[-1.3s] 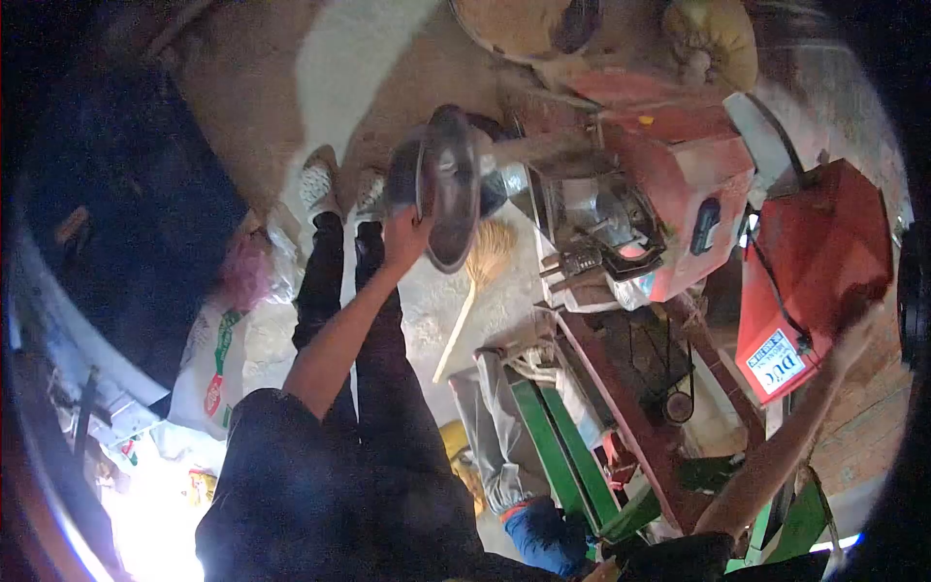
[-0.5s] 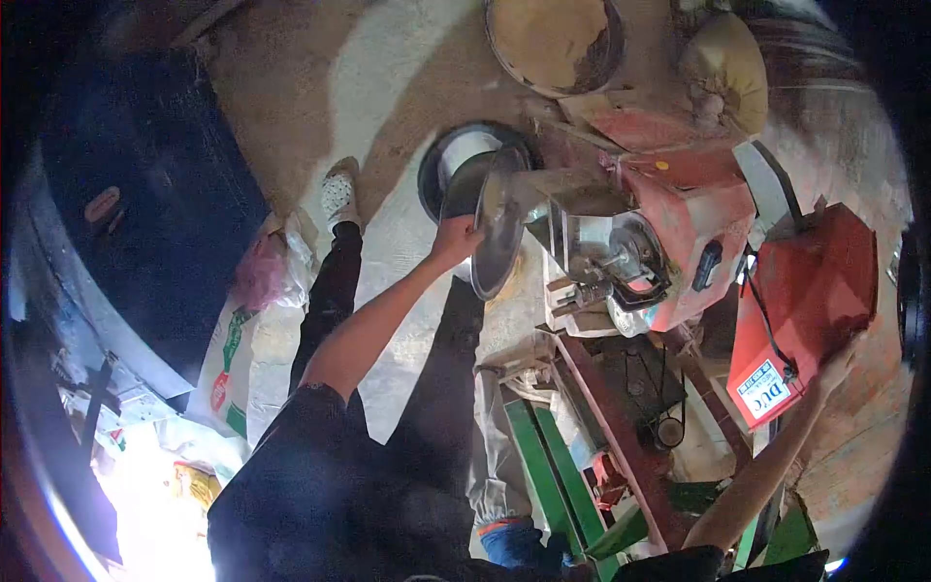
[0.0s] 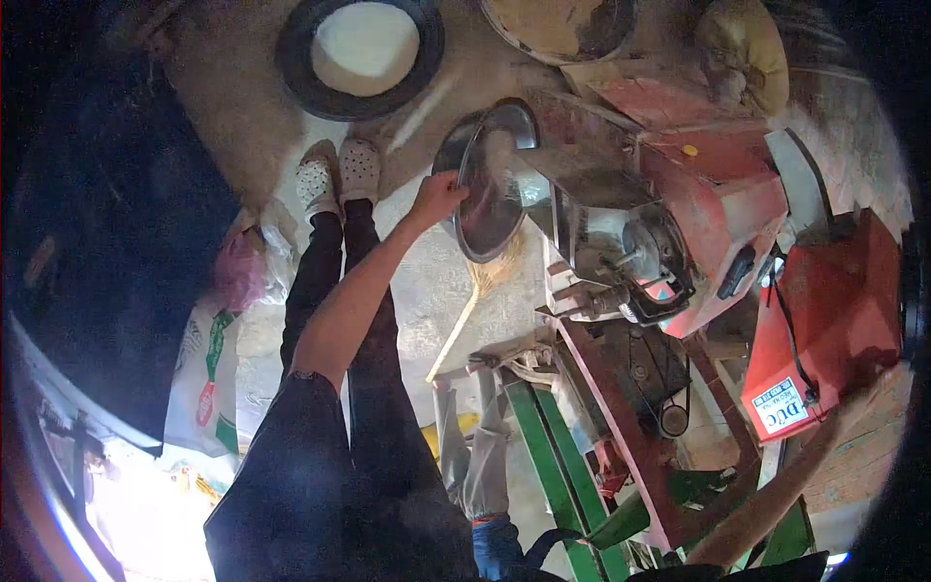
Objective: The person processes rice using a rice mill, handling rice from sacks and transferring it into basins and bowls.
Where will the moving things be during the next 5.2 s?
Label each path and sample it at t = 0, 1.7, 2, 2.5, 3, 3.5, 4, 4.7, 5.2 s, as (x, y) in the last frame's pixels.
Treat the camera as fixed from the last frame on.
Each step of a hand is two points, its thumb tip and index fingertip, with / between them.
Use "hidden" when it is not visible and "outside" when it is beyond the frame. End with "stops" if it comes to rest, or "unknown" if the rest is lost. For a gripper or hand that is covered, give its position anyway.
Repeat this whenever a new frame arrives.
stainless steel basin: (490, 180) hidden hidden hidden outside hidden hidden hidden hidden
black plastic basin: (361, 49) (317, 221) outside hidden hidden hidden hidden outside (300, 536)
left hand: (466, 192)/(463, 187) (263, 358)/(255, 318) outside unknown
right hand: (874, 361)/(882, 352) (870, 363)/(879, 354) outside/(708, 524) unknown

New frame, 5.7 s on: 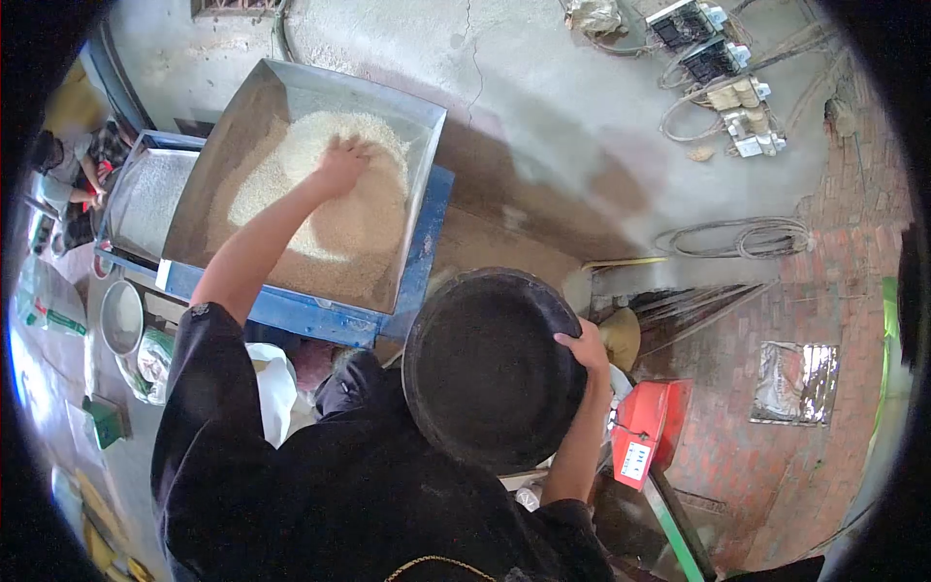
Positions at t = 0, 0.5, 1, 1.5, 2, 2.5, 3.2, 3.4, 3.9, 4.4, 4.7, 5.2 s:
black plastic basin: (495, 370) (504, 370) (493, 355) (491, 368) (492, 371) (494, 374) (491, 368) (494, 369) (505, 385) (491, 406) (467, 417) (430, 440)
left hand: (359, 174)/(368, 156) (272, 190)/(254, 163) (362, 210)/(323, 182) (353, 195)/(367, 155) (340, 122)/(363, 127) (284, 82)/(349, 82) (340, 201)/(315, 196) (332, 184)/(324, 171) (319, 111)/(341, 115) (327, 173)/(339, 158) (385, 215)/(389, 191) (447, 386)/(427, 356)

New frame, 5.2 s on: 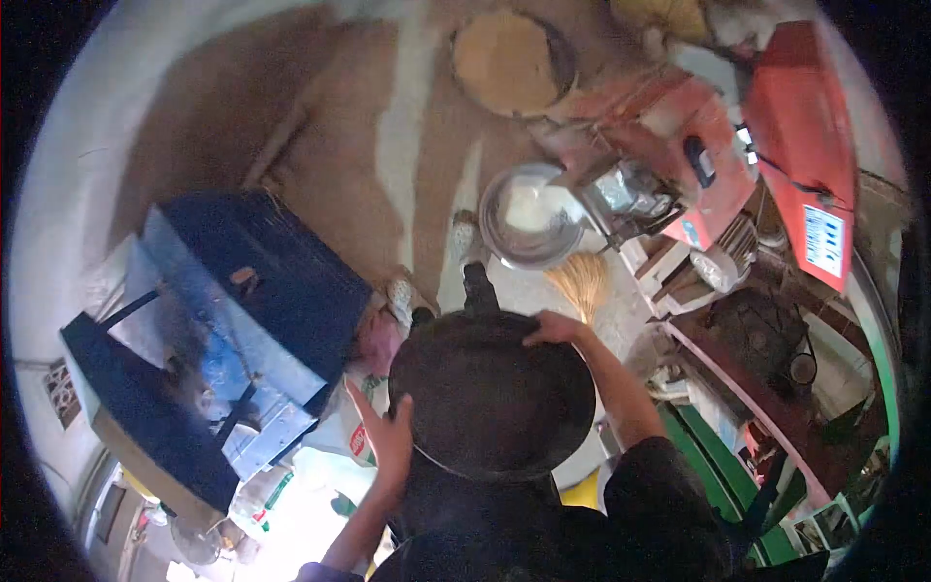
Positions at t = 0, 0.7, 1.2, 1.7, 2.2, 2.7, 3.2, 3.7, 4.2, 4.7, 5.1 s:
stainless steel basin: (531, 217) (531, 217) (525, 212) (457, 200) (434, 208) (422, 216) (418, 219) (420, 220) (419, 221) (430, 220) (348, 310)
black plastic basin: (492, 394) (532, 222) (544, 227) (543, 216) (545, 221) (530, 223) (532, 225) (535, 216) stops
left hand: (407, 398)/(356, 381) (501, 196)/(501, 195) (489, 216)/(480, 212) (413, 200)/(412, 196) (395, 237)/(390, 232) (378, 247)/(372, 241) (378, 250)/(373, 246) (379, 251)/(372, 247) (378, 248)/(370, 246) (354, 274)/(352, 265) (231, 414)/(226, 387)
right hand: (528, 349)/(527, 336) (547, 272)/(552, 270) (540, 271)/(533, 267) (533, 260)/(530, 254) (551, 252)/(553, 254) (510, 218)/(531, 210) (509, 242)/(517, 255) (514, 231)/(499, 237) (475, 235)/(478, 236) (521, 254)/(526, 248) (640, 477)/(683, 403)

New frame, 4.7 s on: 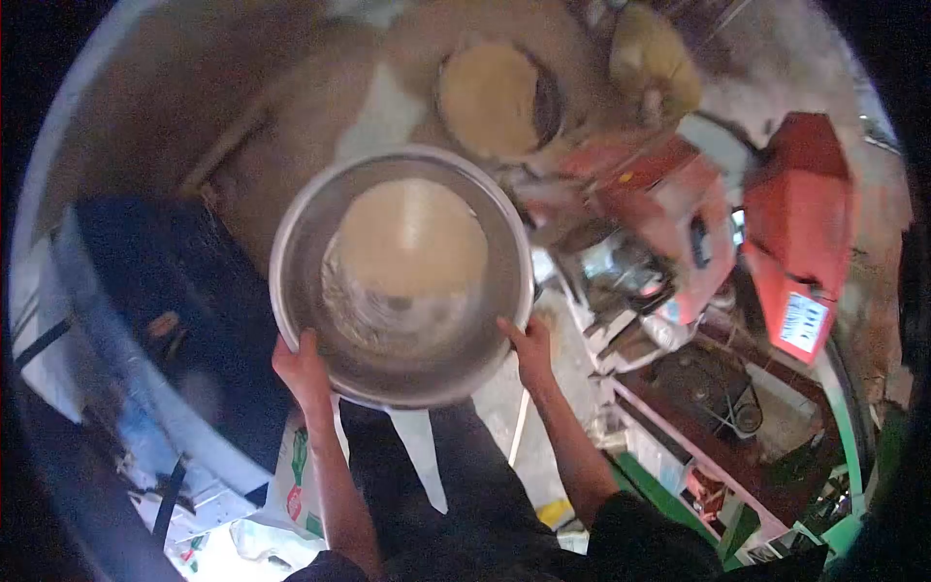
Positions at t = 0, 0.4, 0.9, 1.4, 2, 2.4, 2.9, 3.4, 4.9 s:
stainless steel basin: (402, 276) outside hidden hidden hidden hidden (494, 492) hidden outside
left hand: (306, 334)/(303, 321) (187, 569)/(169, 531) unknown
right hand: (502, 325)/(505, 318) outside/(774, 536) unknown

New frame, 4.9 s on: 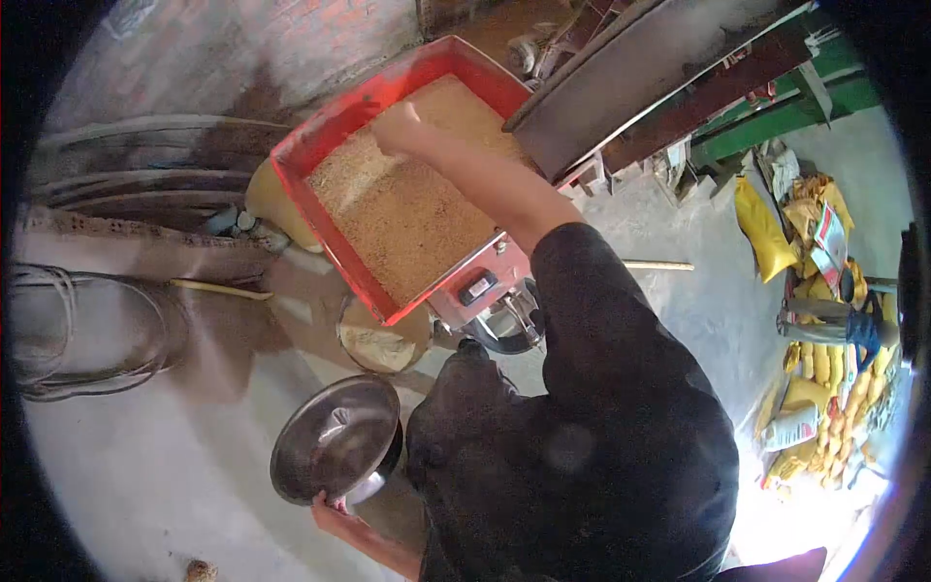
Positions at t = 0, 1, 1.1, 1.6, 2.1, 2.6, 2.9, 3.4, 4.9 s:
stainless steel basin: (337, 442) (344, 430) (341, 439) (336, 447) (339, 439) (345, 428) (353, 429) (390, 451) (564, 403)
left hand: (319, 494)/(320, 492) (333, 482)/(332, 482) (332, 486)/(333, 485) (335, 486)/(341, 487) (340, 485)/(344, 485) (335, 478)/(335, 477) (344, 480)/(342, 481) (388, 504)/(386, 505) (568, 421)/(570, 423)
right hand: (388, 151)/(388, 136) (403, 193)/(401, 189) (403, 150)/(396, 149) (422, 155)/(429, 125) (434, 214)/(433, 187) (405, 181)/(404, 175) (422, 172)/(398, 165) (427, 278)/(424, 260) (607, 364)/(609, 357)

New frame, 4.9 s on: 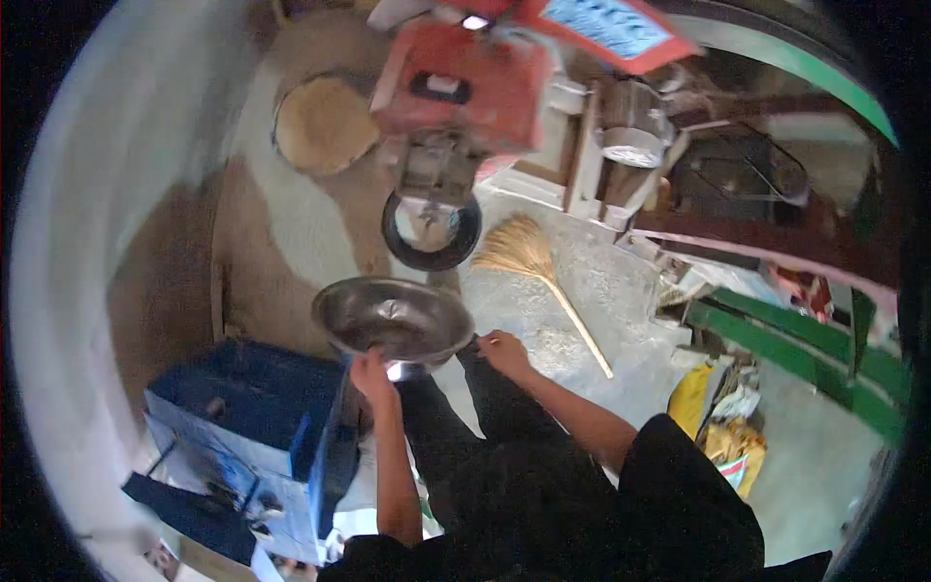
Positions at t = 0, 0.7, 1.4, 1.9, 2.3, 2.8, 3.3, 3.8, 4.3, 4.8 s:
stainless steel basin: (393, 323) (423, 236) stops
black plastic basin: (432, 226) (421, 236) (409, 247) (377, 309) (374, 335) (377, 384) (430, 419) (338, 520) (166, 578) outside
left hand: (377, 350)/(377, 355) (397, 275)/(401, 278) (394, 276)/(394, 276) (368, 341)/(366, 339) (366, 377)/(365, 376) (356, 442)/(352, 433) (328, 450)/(325, 430) (232, 535)/(247, 494) outside/(199, 578) (214, 561)/(190, 547)
right hand: (478, 339)/(486, 338) (466, 271)/(467, 270) (467, 275)/(468, 273) (452, 267)/(449, 268) (449, 276)/(447, 276) (439, 354)/(439, 338) (553, 419)/(556, 390) outside/(520, 576) unknown

